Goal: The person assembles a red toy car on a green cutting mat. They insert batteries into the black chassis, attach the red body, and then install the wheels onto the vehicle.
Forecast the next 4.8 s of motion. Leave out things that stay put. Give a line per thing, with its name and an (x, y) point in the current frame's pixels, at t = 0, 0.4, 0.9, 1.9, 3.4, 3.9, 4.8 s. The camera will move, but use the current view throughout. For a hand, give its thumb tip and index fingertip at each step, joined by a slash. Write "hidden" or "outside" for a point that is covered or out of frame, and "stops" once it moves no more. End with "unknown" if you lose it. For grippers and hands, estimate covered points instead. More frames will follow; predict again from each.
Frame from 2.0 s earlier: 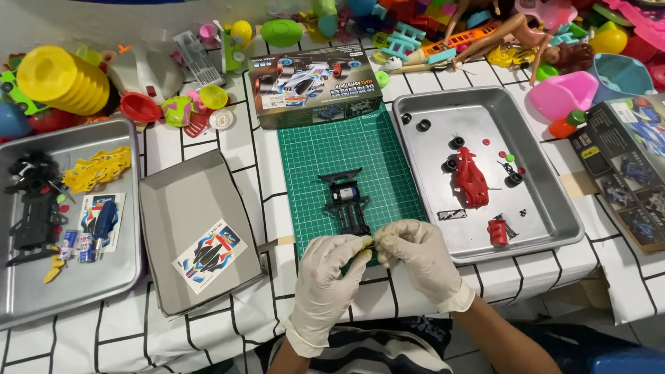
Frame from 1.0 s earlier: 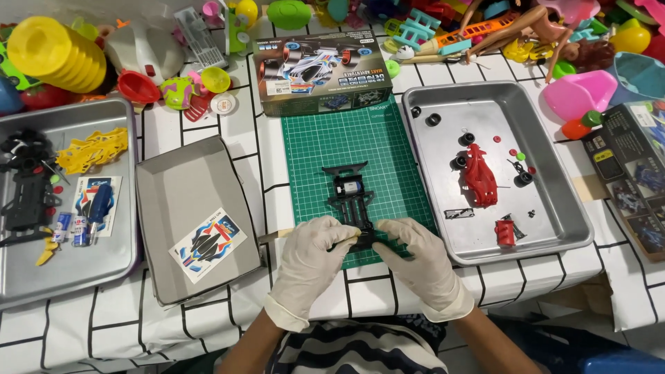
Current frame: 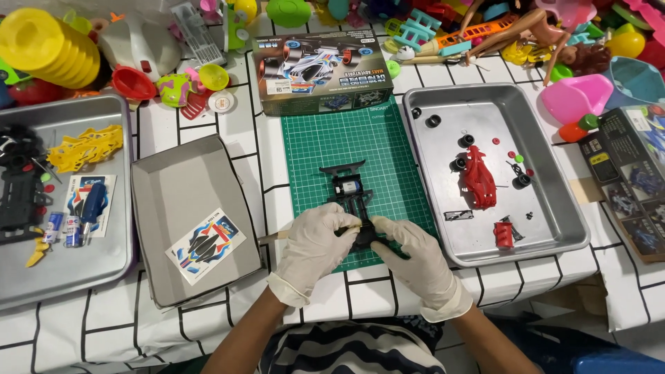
blue and white battery: (74, 231) (74, 231) (74, 231) hidden (359, 226) (379, 215) (359, 206)
blue and white battery: (53, 228) (53, 228) (53, 228) hidden (343, 225) (309, 221) hidden
left hand: (352, 232)/(360, 225) (352, 230)/(359, 223) (346, 232)/(352, 224) (78, 224)/(48, 223) (347, 231)/(350, 192) (323, 223)/(321, 226) (357, 251)/(335, 234)
right hand: (373, 244)/(373, 220) (372, 244)/(366, 224) (382, 232)/(372, 220) (381, 239)/(375, 214) (356, 231)/(361, 206) (371, 233)/(375, 190) (356, 209)/(356, 188)

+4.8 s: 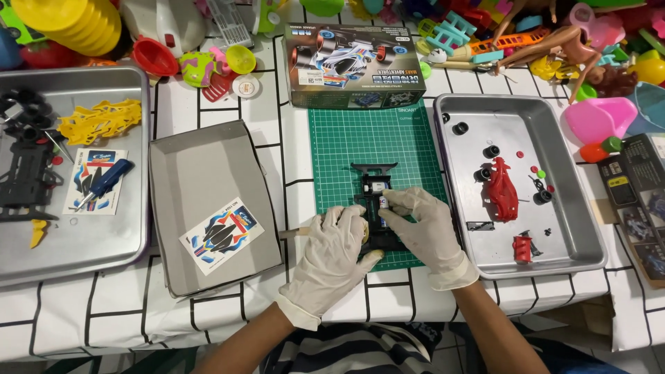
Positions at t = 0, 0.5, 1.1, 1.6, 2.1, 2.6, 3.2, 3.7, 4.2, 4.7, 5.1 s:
black car chassis: (374, 207) (373, 207) (374, 208) (383, 200) (383, 200) (376, 207) (370, 224) (385, 211) (385, 215) (380, 218) (379, 218)
blue and white battery: (383, 211) (381, 207) (382, 204) (382, 227) (379, 214) (377, 202) (376, 216) (388, 205) (384, 207) (380, 212) (379, 212)
blue and white battery: hidden hidden hidden (374, 221) hidden hidden (383, 229) (386, 201) (385, 211) (378, 215) (378, 214)
left hand: (379, 256)/(358, 237) (376, 259)/(357, 238) (377, 259)/(358, 231) (384, 224)/(377, 181) (402, 226)/(387, 227) (354, 189)/(372, 164) (345, 223)/(323, 240) (388, 206)/(376, 197) (372, 192)/(374, 207) stops
right hand: (382, 214)/(384, 193) (382, 216)/(382, 197) (384, 213)/(382, 197) (383, 236)/(385, 212) (384, 233)/(389, 207) (384, 221)/(382, 201) (401, 231)/(389, 219) (399, 226)/(405, 197) (388, 208)/(395, 181) (384, 213)/(386, 191) (386, 212)/(387, 191)

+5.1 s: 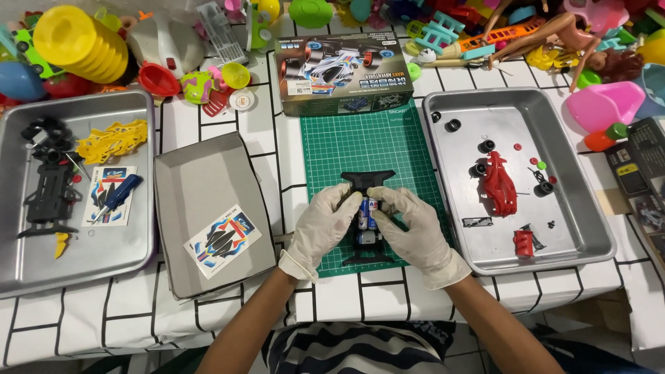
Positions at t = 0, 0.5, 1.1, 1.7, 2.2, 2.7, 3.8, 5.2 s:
blue and white battery: (372, 213) (371, 214) (371, 215) (364, 217) (369, 224) hidden hidden (476, 209)
blue and white battery: (364, 214) (363, 215) (362, 216) (359, 218) hidden hidden hidden (461, 201)
right hand: (374, 212)/(373, 191) (377, 213)/(374, 194) (375, 213)/(372, 194) (375, 212)/(358, 194) (357, 217)/(349, 211) (355, 204)/(349, 191) (458, 179)/(463, 186) (554, 214)/(548, 201)

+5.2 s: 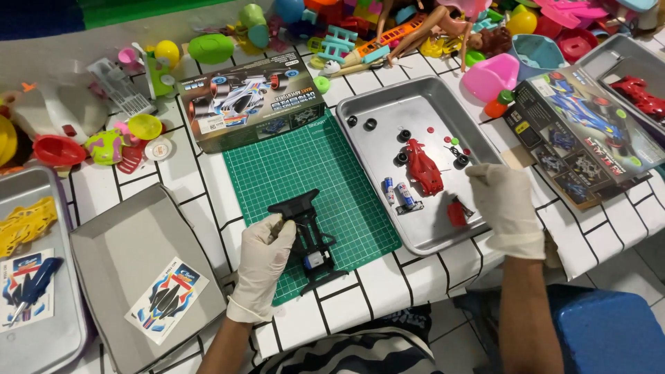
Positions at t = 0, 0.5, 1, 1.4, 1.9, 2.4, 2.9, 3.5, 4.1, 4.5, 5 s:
left hand: (291, 225)/(295, 231) (291, 222)/(268, 246) (297, 226)/(297, 238) (301, 229)/(301, 237) (298, 225)/(301, 230) (298, 226)/(302, 223) (292, 222)/(295, 216) (292, 223)/(293, 218) (292, 219)/(297, 217) (295, 223)/(299, 219) (297, 224)/(302, 211)
right hand: (467, 181)/(460, 171) (476, 192)/(472, 193) (315, 226)/(310, 214) (317, 225)/(314, 223) (318, 219)/(336, 185) (295, 226)/(303, 194) (421, 161)/(427, 149) (418, 212)/(410, 192) (427, 209)/(414, 195) (406, 213)/(400, 198) (322, 221)/(310, 204)

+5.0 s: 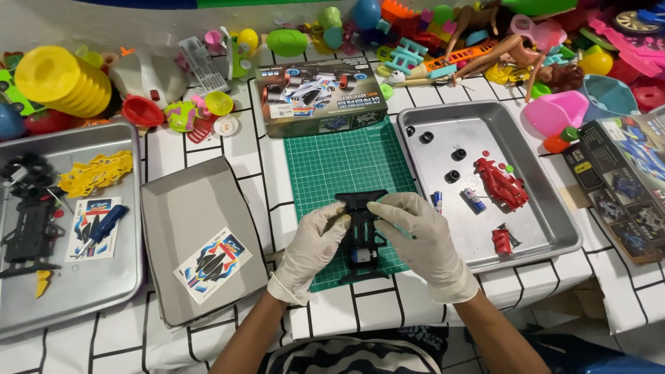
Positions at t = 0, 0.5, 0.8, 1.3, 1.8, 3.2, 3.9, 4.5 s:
black car chassis: (362, 236) (363, 239) (360, 239) (363, 241) (357, 229) (359, 218) (355, 217) (361, 221)
black plastic motor cover: (511, 236) (511, 236) (511, 236) (511, 236) (511, 236) (511, 236) (513, 228) (391, 216)
left hand: (349, 219)/(355, 208) (352, 220)/(353, 216) (350, 223)/(350, 221) (351, 221)/(355, 221) (352, 214)/(349, 201) (345, 216)/(336, 194) (336, 203)/(329, 195) (340, 213)/(337, 190)
right hand: (378, 220)/(372, 201) (368, 219)/(375, 194) (368, 225)/(374, 212) (374, 222)/(375, 211) (475, 203)/(479, 194) (516, 201)/(508, 212) (515, 217)/(516, 222) (391, 207)/(390, 203)

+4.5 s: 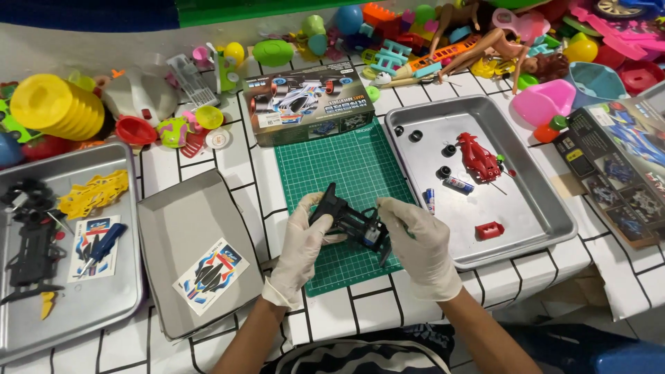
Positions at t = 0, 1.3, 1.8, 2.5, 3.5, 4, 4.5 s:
black car chassis: (353, 223) (347, 215) (347, 215) (342, 214) (352, 222) stops
left hand: (333, 217)/(328, 194) (331, 220)/(324, 200) (329, 220)/(322, 200) (330, 214)/(321, 194) (331, 217)/(310, 196) stops
right hand: (380, 208)/(379, 204) (349, 231)/(339, 181) (352, 238)/(352, 174) (346, 239)/(352, 187) (456, 175)/(458, 173) (513, 195)/(503, 201) (490, 165)/(472, 164)

